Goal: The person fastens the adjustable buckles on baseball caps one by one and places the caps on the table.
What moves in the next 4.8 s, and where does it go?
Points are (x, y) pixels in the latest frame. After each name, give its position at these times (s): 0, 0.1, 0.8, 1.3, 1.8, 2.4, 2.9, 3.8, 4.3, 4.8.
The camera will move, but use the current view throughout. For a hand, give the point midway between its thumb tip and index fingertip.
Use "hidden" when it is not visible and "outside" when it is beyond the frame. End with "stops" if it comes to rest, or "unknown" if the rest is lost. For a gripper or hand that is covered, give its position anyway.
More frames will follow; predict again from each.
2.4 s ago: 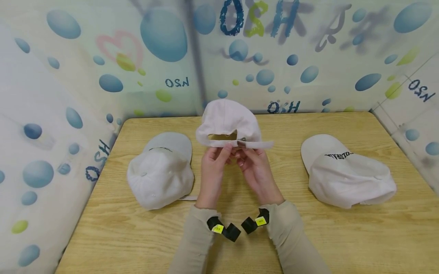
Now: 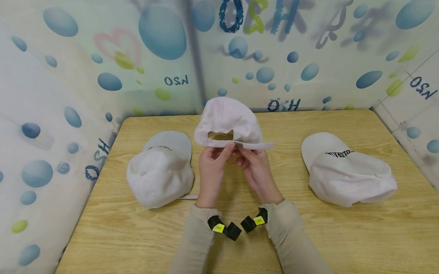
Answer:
white baseball cap: (228, 122) (228, 122) (230, 122) (230, 122) (230, 122) (230, 122) (229, 123) (232, 122) (235, 123) (239, 131)
left hand: (228, 143) (228, 143) (224, 143) (224, 144) (225, 144) (226, 145) (227, 145) (222, 143) (212, 139) (208, 136)
right hand: (236, 145) (237, 144) (239, 143) (239, 142) (239, 143) (237, 143) (236, 144) (241, 143) (246, 142) (266, 133)

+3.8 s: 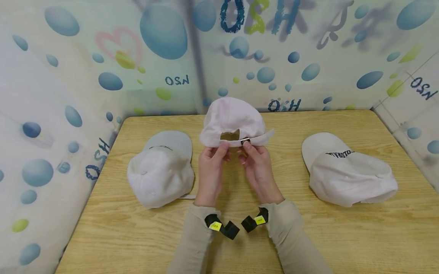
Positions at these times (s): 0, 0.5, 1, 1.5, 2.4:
white baseball cap: (233, 122) (236, 123) (240, 131) (244, 151) hidden
left hand: (223, 143) (213, 139) (208, 136) (209, 145) unknown
right hand: (242, 143) (246, 142) (266, 133) (263, 146) unknown

